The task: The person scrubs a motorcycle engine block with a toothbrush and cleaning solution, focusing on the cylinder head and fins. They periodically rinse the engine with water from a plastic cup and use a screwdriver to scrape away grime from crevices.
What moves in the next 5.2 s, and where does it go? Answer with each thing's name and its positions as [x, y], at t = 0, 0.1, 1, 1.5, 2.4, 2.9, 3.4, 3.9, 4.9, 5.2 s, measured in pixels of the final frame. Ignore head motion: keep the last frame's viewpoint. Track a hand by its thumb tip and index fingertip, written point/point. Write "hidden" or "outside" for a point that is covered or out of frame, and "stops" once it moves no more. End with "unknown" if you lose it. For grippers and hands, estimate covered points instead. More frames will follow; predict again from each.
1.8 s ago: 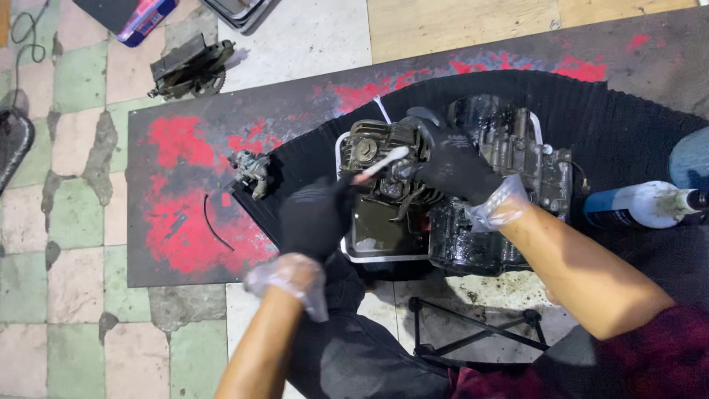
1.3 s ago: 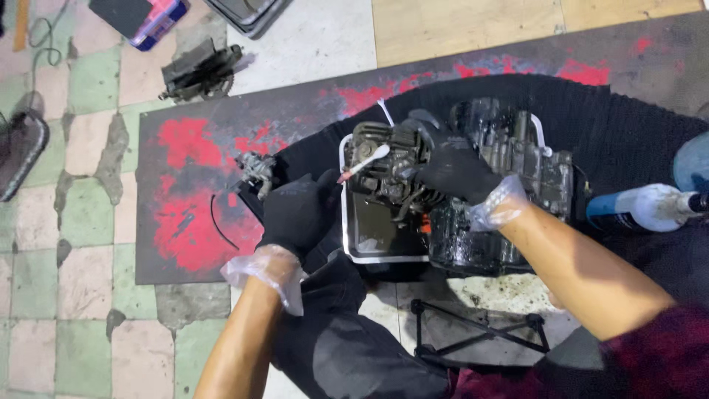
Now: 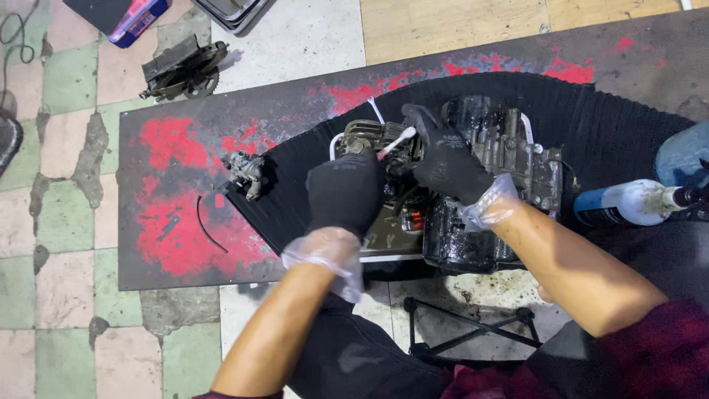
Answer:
white and pink toothbrush: [384, 152] [384, 156] [401, 152] [360, 139] [347, 137] [376, 142] [359, 133] [374, 135] [373, 132] [380, 131]
left hand: [371, 165]/[366, 167] [378, 162]/[369, 175] [398, 160]/[391, 175] [341, 151]/[338, 142] [330, 146]/[322, 138] [363, 148]/[342, 145] [346, 140]/[328, 135] [352, 139]/[344, 135] [353, 138]/[341, 130] [369, 134]/[350, 128]
right hand: [397, 168]/[406, 107] [392, 170]/[417, 98] [400, 166]/[419, 99] [399, 175]/[425, 104] [396, 177]/[416, 104] [394, 178]/[417, 107] [395, 178]/[419, 104] [394, 178]/[416, 104] [395, 179]/[416, 104] [395, 178]/[421, 100]

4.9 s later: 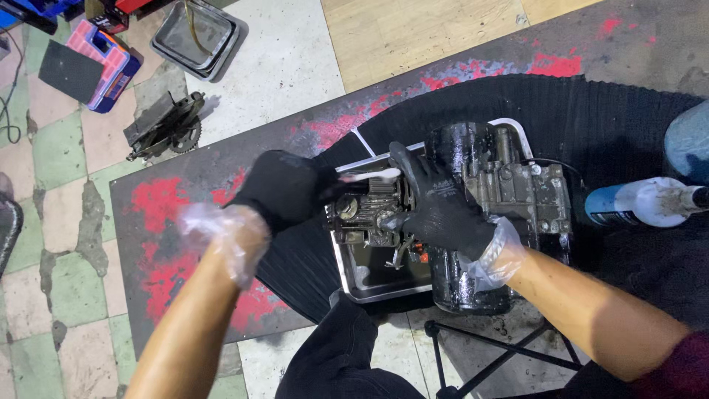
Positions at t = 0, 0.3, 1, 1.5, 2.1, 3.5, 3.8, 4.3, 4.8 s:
white and pink toothbrush: [356, 177] [362, 176] [362, 186] [365, 210] [410, 247] [422, 283] [422, 289] [414, 289] [410, 298]
spray bottle of blue cleaner: [645, 203] [645, 203] [645, 203] [645, 203] [645, 203] [658, 190] [668, 204] [610, 368] [598, 352]
left hand: [335, 190]/[321, 180] [351, 184]/[331, 177] [354, 199]/[331, 192] [359, 233]/[345, 222] [413, 291]/[405, 252] [428, 311]/[413, 288] [426, 315]/[416, 292] [419, 313]/[409, 290] [414, 320]/[406, 299]
right hand: [387, 224]/[395, 143] [387, 224]/[400, 139] [392, 223]/[404, 140] [430, 234]/[433, 147] [456, 250]/[452, 180] [680, 154]/outside [688, 159]/[708, 129] [514, 328]/[501, 281] [430, 312]/[433, 277]

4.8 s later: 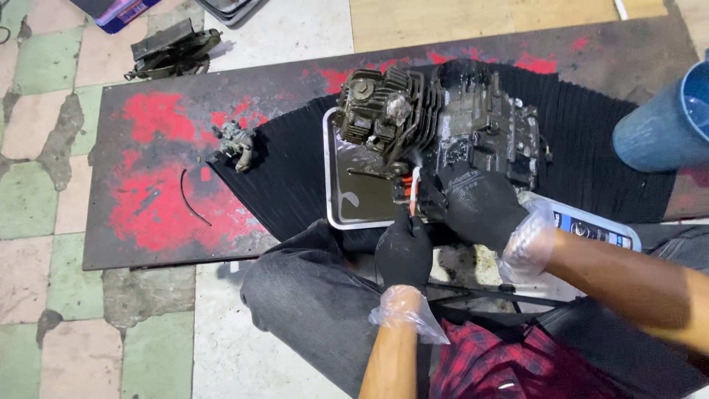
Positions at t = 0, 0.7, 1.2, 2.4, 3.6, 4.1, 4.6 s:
white and pink toothbrush: [413, 202] [412, 204] [413, 198] [411, 199] [410, 202] [410, 201] [431, 208]
spray bottle of blue cleaner: [559, 225] [538, 244] [569, 230] [575, 261] [589, 268] [589, 261] [585, 171]
left hand: [415, 217]/[408, 207] [415, 218]/[406, 208] [417, 218]/[410, 210] [414, 217]/[404, 205] [412, 219]/[403, 206] [414, 222]/[398, 204] [437, 237]/[418, 215]
right hand: [434, 197]/[439, 173] [453, 170]/[456, 162] [496, 155]/[490, 125] [531, 210]/[517, 182] [551, 215]/[541, 193] [563, 205]/[549, 183] [631, 134]/[646, 134]

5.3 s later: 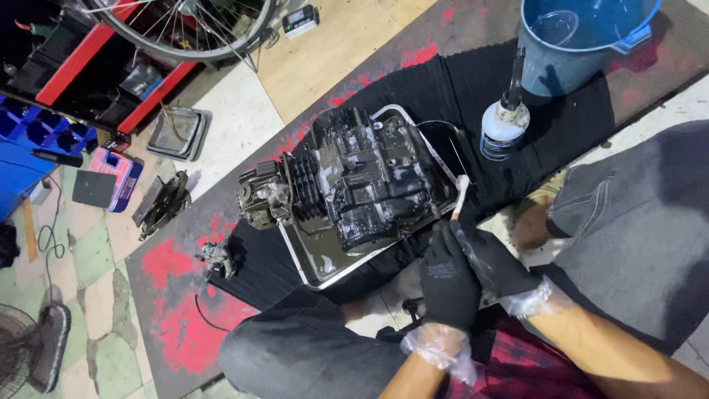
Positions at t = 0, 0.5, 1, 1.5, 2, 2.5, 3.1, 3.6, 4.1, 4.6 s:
white and pink toothbrush: [458, 211] [430, 196] [428, 214] [414, 213] [414, 219] [408, 219] [395, 252] [391, 212] [409, 204] [397, 193]
left hand: [466, 255]/[443, 220] [361, 177]/[336, 150] [356, 166]/[324, 144] [354, 168]/[325, 146] [352, 168]/[328, 145] [347, 166]/[332, 146] [343, 164]/[329, 142] [333, 163]/[331, 151] [316, 152]/[320, 145] [304, 161]/[293, 149]
right hand: [455, 239]/[444, 229] [431, 213]/[428, 177] [431, 224]/[433, 241] [417, 221]/[418, 237] [427, 225]/[425, 222] [415, 224]/[417, 214] [389, 260]/[390, 275] [395, 226]/[397, 224] [430, 223]/[412, 195] [421, 209]/[420, 203]

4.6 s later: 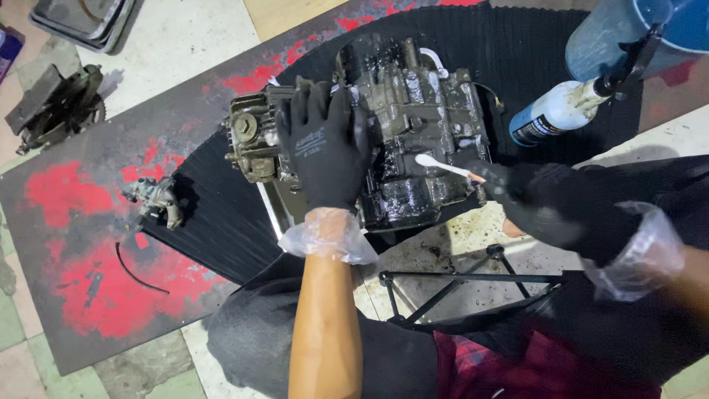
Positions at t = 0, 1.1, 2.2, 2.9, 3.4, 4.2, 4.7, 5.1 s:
white and pink toothbrush: [464, 173] [446, 189] [434, 192] [477, 153] [456, 138] [473, 120] [475, 137] [481, 154]
left hand: [360, 111]/[344, 89] [368, 114]/[351, 89] [372, 118]/[352, 92] [373, 118]/[354, 91] [371, 115]/[354, 89] [370, 121]/[354, 97] stops
right hand: [500, 201]/[492, 191] [462, 204]/[458, 197] [445, 215]/[441, 226] [482, 179]/[480, 143] [471, 162]/[457, 119] [486, 138]/[479, 114] [487, 156]/[480, 131] [492, 171]/[486, 138]

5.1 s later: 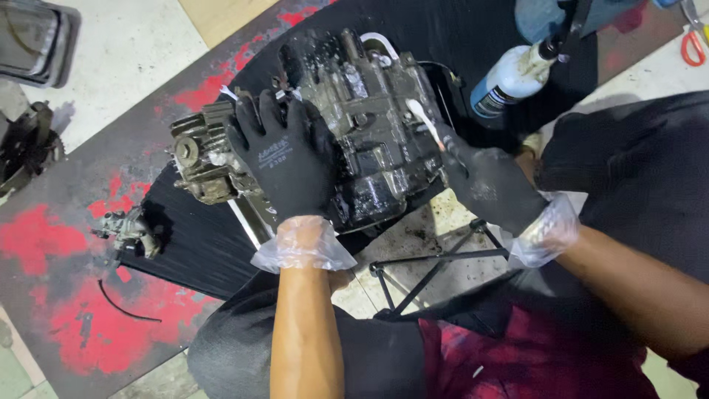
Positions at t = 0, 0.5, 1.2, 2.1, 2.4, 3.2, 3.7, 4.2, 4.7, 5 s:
white and pink toothbrush: [436, 137] [439, 170] [417, 207] [429, 175] [433, 167] [375, 144] [404, 151] [399, 141] [390, 178] [348, 147]
left hand: [321, 124]/[298, 101] [322, 123]/[299, 101] [300, 108]/[272, 83] [238, 144]/[183, 136] [236, 147]/[179, 142] [400, 180]/[357, 189] [401, 177]/[359, 191] [393, 183]/[363, 190] [415, 164]/[355, 193] [401, 181]/[364, 179]
right hand: [449, 153]/[440, 121] [449, 199]/[444, 168] [433, 226]/[423, 202] [449, 191]/[453, 181] [473, 187]/[472, 175] [406, 116]/[420, 104] [432, 117]/[430, 108] [461, 149]/[451, 143] [430, 143]/[414, 141] [401, 125]/[384, 127]

